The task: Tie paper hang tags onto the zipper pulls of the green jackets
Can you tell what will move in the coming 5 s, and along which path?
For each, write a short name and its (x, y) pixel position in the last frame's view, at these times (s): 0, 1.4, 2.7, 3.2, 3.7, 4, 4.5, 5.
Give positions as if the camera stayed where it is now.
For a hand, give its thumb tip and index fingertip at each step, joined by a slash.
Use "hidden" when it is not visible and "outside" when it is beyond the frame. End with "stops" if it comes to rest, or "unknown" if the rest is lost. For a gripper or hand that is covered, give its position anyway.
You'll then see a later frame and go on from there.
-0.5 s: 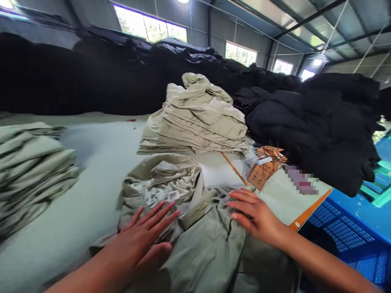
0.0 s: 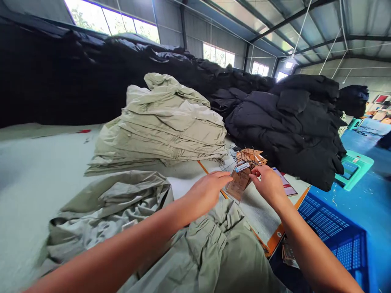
paper hang tag set with black string: (239, 181) (236, 182) (192, 208) outside (92, 263) (77, 282) outside outside
left hand: (217, 188)/(235, 180) (242, 178)/(240, 169) (185, 191)/(192, 184) (117, 254)/(138, 239) (97, 234)/(101, 252) (79, 244)/(79, 273) (114, 238)/(114, 260) (131, 259)/(134, 248)
right hand: (252, 174)/(252, 176) (245, 175)/(235, 169) (201, 171)/(196, 164) (124, 221)/(126, 219) (155, 211)/(151, 217) (145, 229)/(136, 233) (115, 253)/(123, 250) (122, 240)/(135, 238)

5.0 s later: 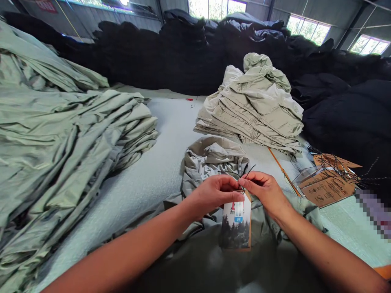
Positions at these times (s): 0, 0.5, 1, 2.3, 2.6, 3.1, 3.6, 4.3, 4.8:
green hooded jacket: (223, 252) (223, 252) (223, 252) (223, 252) (215, 225) (212, 207) (211, 204) (212, 210) (213, 213)
paper hang tag set with black string: (236, 221) (230, 200) (225, 197) (240, 224) (237, 215) (235, 209) (235, 207) (235, 210) (235, 212)
left hand: (249, 199)/(240, 192) (231, 171)/(226, 175) (225, 175)/(222, 177) (243, 196)/(238, 200) (215, 179)/(219, 181) (213, 182)/(213, 185) (217, 192)/(217, 197) (216, 192)/(217, 187) (219, 197)/(224, 197)
right hand: (239, 182)/(240, 185) (242, 193)/(241, 173) (237, 209)/(231, 191) (237, 177)/(237, 179) (233, 176)/(233, 179) (235, 181)/(225, 182) (234, 182)/(225, 184) (232, 187)/(226, 192) (232, 187)/(228, 193)

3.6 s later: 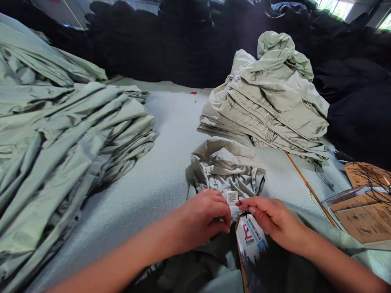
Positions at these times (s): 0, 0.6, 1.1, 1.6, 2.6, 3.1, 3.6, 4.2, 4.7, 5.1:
green hooded jacket: (223, 256) (223, 256) (225, 260) (224, 262) (224, 263) (224, 263) (224, 263) (223, 264) (225, 271) (225, 271)
paper hang tag set with black string: (255, 252) (257, 258) (257, 262) (258, 261) (259, 266) (261, 267) (261, 266) (257, 265) stops
left hand: (229, 222)/(229, 228) (226, 215)/(228, 208) (231, 226)/(237, 224) (235, 219)/(236, 217) (229, 200)/(232, 201) (230, 200)/(231, 206) (231, 202)/(231, 207) (231, 202)/(236, 205) (230, 194)/(232, 198) (236, 195)/(233, 199)
right hand: (252, 210)/(240, 211) (250, 218)/(241, 223) (250, 218)/(243, 225) (248, 202)/(245, 211) (246, 199)/(245, 198) (242, 205)/(242, 211) (243, 205)/(243, 210) (240, 205)/(241, 211) (250, 191)/(250, 197) (239, 201)/(241, 203)

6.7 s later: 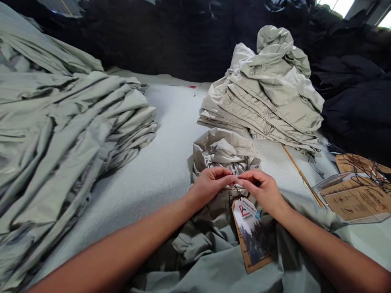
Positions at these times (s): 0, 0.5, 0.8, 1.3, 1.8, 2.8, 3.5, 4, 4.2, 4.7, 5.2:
paper hang tag set with black string: (252, 233) (253, 234) (252, 234) (252, 234) (249, 226) (248, 223) (249, 223) (246, 223) (246, 223) (248, 221) (250, 224)
left hand: (238, 179)/(236, 182) (240, 186)/(239, 189) (239, 189)/(239, 193) (240, 185)/(239, 191) (241, 193)/(239, 195) (246, 193)/(238, 200) (243, 196)/(235, 195) (230, 192)/(231, 193) (231, 191)/(232, 193) (236, 185)/(236, 184) (238, 188)/(243, 191)
right hand: (238, 182)/(238, 180) (239, 181)/(238, 182) (239, 183)/(236, 183) (240, 181)/(235, 179) (244, 177)/(243, 178) (241, 200)/(236, 204) (237, 198)/(233, 199) (237, 195)/(234, 197) (238, 194)/(234, 197) (240, 188)/(239, 187) (241, 189)/(240, 188)

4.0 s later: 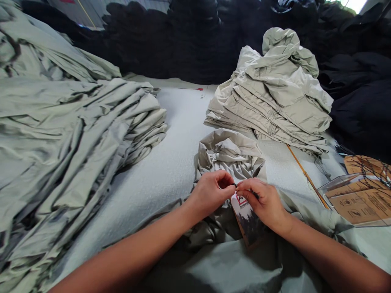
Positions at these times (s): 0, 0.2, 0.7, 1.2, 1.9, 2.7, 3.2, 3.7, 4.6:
paper hang tag set with black string: (247, 218) (248, 219) (249, 216) (251, 219) (255, 225) (253, 218) stops
left hand: (233, 189)/(234, 190) (233, 188)/(234, 189) (238, 182)/(239, 181) (240, 185)/(245, 188) (242, 188)/(246, 192) (241, 184)/(242, 183) (239, 184)/(239, 183) (237, 184)/(241, 185) (241, 179)/(240, 177)
right hand: (240, 191)/(236, 193) (240, 191)/(237, 194) (242, 185)/(241, 184) (243, 185)/(242, 185) (243, 193)/(243, 192) (244, 185)/(240, 187) (243, 185)/(242, 184) (242, 186)/(242, 184) (241, 186)/(240, 187)

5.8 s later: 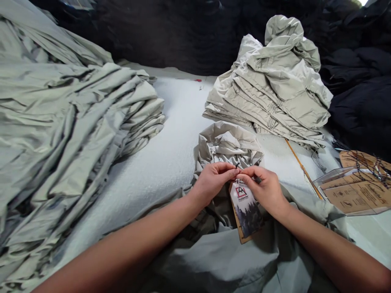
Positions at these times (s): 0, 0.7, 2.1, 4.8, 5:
green hooded jacket: (227, 236) (227, 236) (225, 242) outside (317, 56)
paper hang tag set with black string: (246, 210) (247, 214) (245, 222) hidden hidden
left hand: (242, 172)/(241, 175) (243, 177)/(239, 186) (216, 191)/(217, 187) unknown
right hand: (240, 175)/(238, 176) (243, 177)/(245, 182) (238, 203)/(241, 190) unknown

